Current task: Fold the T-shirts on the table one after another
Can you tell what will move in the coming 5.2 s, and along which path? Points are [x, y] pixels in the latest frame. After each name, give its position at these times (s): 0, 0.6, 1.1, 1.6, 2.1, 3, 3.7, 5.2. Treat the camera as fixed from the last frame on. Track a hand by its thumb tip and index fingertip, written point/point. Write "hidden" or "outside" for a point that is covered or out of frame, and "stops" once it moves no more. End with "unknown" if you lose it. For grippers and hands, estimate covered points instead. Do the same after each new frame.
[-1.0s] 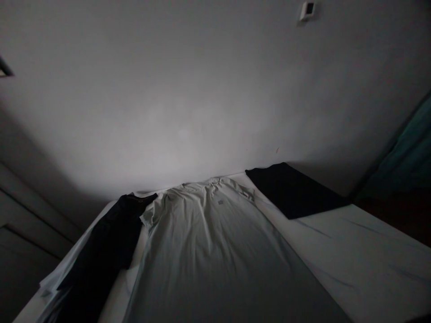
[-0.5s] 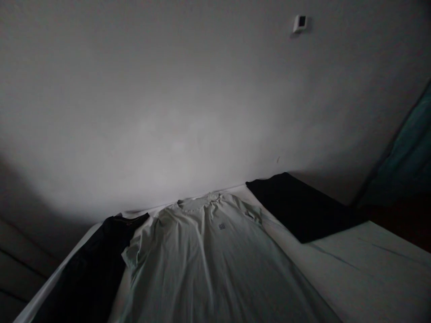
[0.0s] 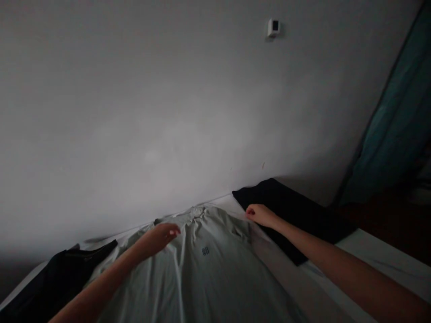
light green T-shirt: [183, 292] [189, 277] [193, 276] [195, 274] [200, 284] [191, 301] [188, 298] [184, 297]
left hand: [176, 231]/[178, 232] [199, 210]/[200, 209] [194, 205]/[198, 204] [197, 206]/[200, 205] [197, 206]/[199, 204] [92, 301]/[92, 293] outside [111, 263]/[110, 264]
right hand: [246, 214]/[246, 215] [229, 220]/[232, 218] [266, 219]/[265, 220] [238, 209]/[239, 205] [224, 204]/[226, 206] [142, 250]/[142, 244] [130, 261]/[141, 238] [140, 246]/[144, 236]

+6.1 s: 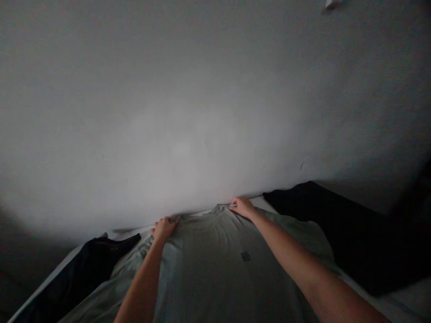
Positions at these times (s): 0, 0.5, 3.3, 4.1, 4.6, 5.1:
light green T-shirt: [217, 289] [216, 286] outside [226, 307] [227, 296] [223, 285]
right hand: [230, 207]/[232, 205] [226, 205]/[228, 204] [295, 230]/[292, 234] [235, 213]/[238, 213] [242, 208]/[242, 209] [237, 203]/[239, 202]

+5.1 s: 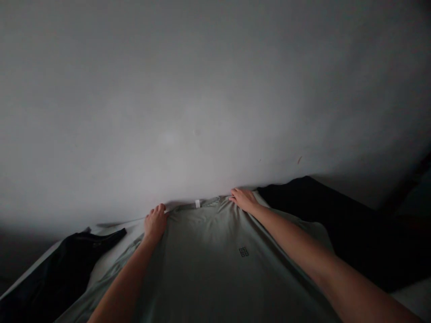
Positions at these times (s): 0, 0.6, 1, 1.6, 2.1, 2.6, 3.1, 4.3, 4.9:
light green T-shirt: [210, 283] [214, 295] [218, 300] [215, 290] [216, 293] [212, 289] [207, 292] outside outside
left hand: [167, 212]/[166, 211] [209, 318]/[216, 287] [239, 234]/[235, 220] [239, 236]/[235, 220] [212, 229]/[210, 217] [175, 210]/[170, 213] [174, 210]/[171, 210] [93, 280]/[90, 280] [79, 284]/[87, 275]
right hand: [230, 198]/[232, 196] [306, 222]/[309, 217] [300, 219]/[303, 221] [248, 216]/[244, 209] [234, 208]/[234, 198] [212, 212]/[209, 208] [197, 222]/[199, 210] [121, 272]/[126, 266] outside

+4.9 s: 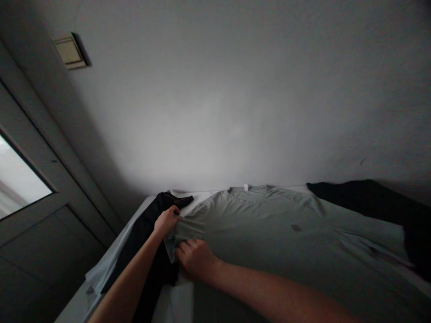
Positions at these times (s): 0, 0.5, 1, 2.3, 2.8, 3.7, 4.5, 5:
light green T-shirt: [266, 269] [262, 260] [264, 253] [261, 250] [270, 261] [273, 261] [262, 249] [262, 252]
left hand: [177, 218]/[179, 215] [199, 244]/[203, 231] unknown
right hand: [178, 263]/[179, 258] [198, 216]/[195, 211] [208, 204]/[206, 194] [274, 194]/[273, 186] [281, 223]/[280, 211] [375, 216]/[371, 216] [295, 194]/[299, 191] [291, 192]/[298, 192]

